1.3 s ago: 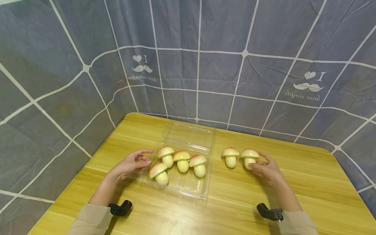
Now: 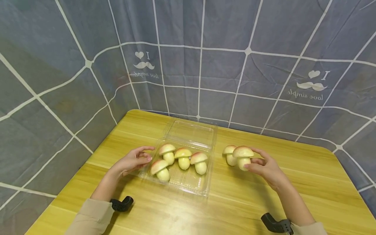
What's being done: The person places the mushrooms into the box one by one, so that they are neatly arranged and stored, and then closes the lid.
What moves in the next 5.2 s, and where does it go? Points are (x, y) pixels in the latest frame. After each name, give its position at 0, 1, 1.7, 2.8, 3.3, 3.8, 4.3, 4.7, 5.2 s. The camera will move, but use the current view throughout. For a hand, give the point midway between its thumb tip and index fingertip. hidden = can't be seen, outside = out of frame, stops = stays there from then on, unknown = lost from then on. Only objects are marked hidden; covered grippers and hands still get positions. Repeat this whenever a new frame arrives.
yellow toy mushroom with reddish cap: (243, 157) (211, 162) (197, 164) (181, 166) (177, 168) (178, 169) stops
right hand: (247, 158) (213, 162) (199, 164) (181, 166) (178, 168) (178, 170) stops

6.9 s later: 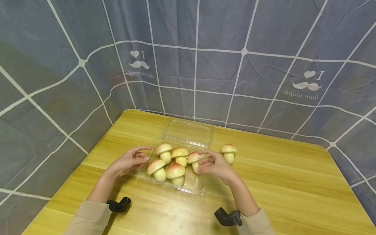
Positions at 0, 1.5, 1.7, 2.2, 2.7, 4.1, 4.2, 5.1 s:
right hand: (195, 162) (235, 156) (236, 156) (234, 154) (231, 152) (225, 151) stops

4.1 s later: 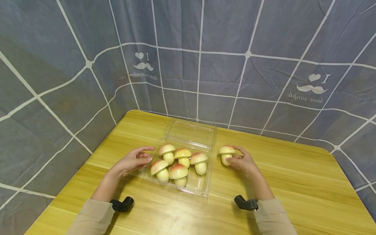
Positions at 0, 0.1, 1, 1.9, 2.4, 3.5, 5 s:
yellow toy mushroom with reddish cap: (226, 155) (226, 155) (225, 157) (220, 160) (215, 161) (203, 170) (197, 173)
right hand: (228, 153) (228, 153) (227, 156) (222, 158) (217, 160) (204, 168) (196, 172)

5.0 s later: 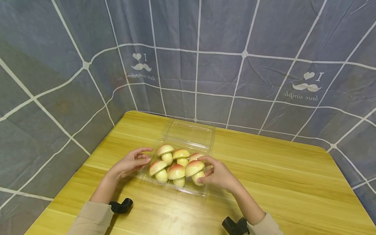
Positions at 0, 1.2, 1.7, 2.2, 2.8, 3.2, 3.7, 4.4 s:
right hand: (195, 171) (193, 173) (193, 173) (193, 173) (195, 172) (198, 169) (208, 159) (213, 151)

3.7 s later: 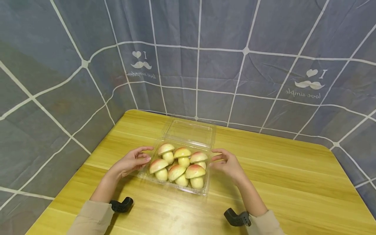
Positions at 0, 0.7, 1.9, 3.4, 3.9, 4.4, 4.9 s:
clear plastic box with hinged lid: (183, 157) (183, 157) (182, 156) (179, 163) stops
right hand: (209, 158) (214, 150) (212, 148) (210, 155) stops

